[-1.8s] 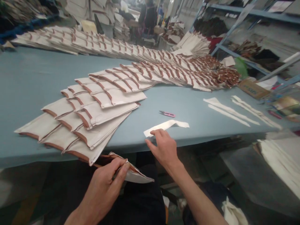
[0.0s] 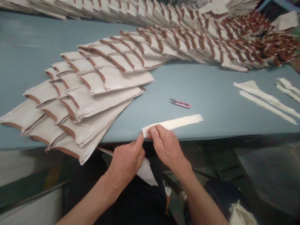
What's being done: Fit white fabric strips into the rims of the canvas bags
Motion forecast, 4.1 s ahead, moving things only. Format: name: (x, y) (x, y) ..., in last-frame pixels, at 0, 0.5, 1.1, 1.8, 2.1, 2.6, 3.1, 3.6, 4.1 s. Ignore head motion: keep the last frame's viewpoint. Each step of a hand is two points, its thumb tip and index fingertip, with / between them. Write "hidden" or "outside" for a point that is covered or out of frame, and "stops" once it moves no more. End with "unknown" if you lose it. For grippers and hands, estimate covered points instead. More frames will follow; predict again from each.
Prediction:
canvas bag with brown trim: (144, 171) (142, 173) (141, 171) (156, 177) (159, 172) (154, 158) (142, 151) (153, 155) (126, 158)
white fabric strip: (173, 124) (173, 123) (182, 118) (178, 120) (173, 123) (170, 123) (183, 117) (181, 119) (170, 122)
white fabric strip: hidden hidden (184, 127) (184, 127) (184, 127) (184, 127) (184, 127) (160, 123) (138, 124)
left hand: (139, 147)/(141, 136) (137, 149)/(144, 132) (134, 147)/(143, 132) (159, 138)/(155, 128) (174, 134)/(166, 126) (152, 118)/(147, 128) (134, 117)/(131, 113) (155, 129)/(151, 131) (126, 127)/(118, 121)
right hand: (153, 128)/(150, 137) (149, 130)/(151, 138) (202, 110)/(207, 123) (192, 113)/(189, 123) (187, 117)/(185, 128) (191, 115)/(188, 127) (214, 114)/(207, 122) (210, 113)/(201, 121) (196, 119)/(192, 128)

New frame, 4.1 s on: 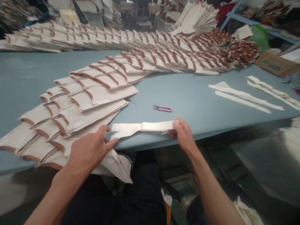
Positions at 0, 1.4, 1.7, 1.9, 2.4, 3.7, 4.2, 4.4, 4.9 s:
canvas bag with brown trim: (116, 166) (140, 154) (140, 151) (138, 150) (132, 161) (130, 181) (116, 223) outside outside
white fabric strip: (156, 126) (180, 107) (215, 97) (224, 87) (185, 136) (160, 143) (136, 166) (112, 179) (74, 195)
white fabric strip: (127, 132) (137, 127) (155, 134) stops
left hand: (114, 136)/(108, 132) (135, 130)/(130, 135) (135, 129)/(130, 134) (131, 126)/(128, 133) (118, 137)/(119, 146) (129, 144)/(131, 144) (119, 175)/(124, 179) (97, 195)/(107, 182) (65, 207)/(83, 190)
right hand: (174, 121)/(173, 129) (212, 85)/(212, 96) (241, 77)/(242, 90) (240, 77)/(237, 88) (203, 107)/(201, 132) (167, 135)/(168, 141) (133, 163)/(140, 172) (100, 182)/(117, 186) (56, 198)/(78, 214)

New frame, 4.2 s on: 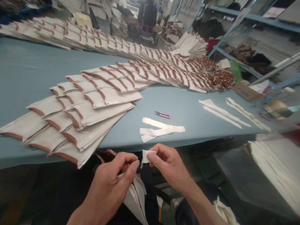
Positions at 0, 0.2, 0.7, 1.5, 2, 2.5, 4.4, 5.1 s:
canvas bag with brown trim: (135, 197) (118, 213) outside outside outside (57, 213) outside outside
white fabric strip: (148, 156) (131, 164) (102, 173) (101, 175) (99, 161) (119, 111) (120, 193) (97, 189)
left hand: (135, 162)/(137, 166) (120, 175)/(125, 167) (94, 184)/(105, 172) (99, 178)/(107, 182) (49, 181)/(56, 196) (7, 166)/(21, 172) (116, 181)/(131, 186) (111, 193)/(113, 190)
right hand: (147, 153)/(150, 161) (122, 166)/(133, 171) (97, 170)/(105, 189) (96, 180)/(98, 186) (126, 147)/(129, 155) (149, 87)/(153, 92) (157, 191)/(153, 187) (99, 182)/(94, 188)

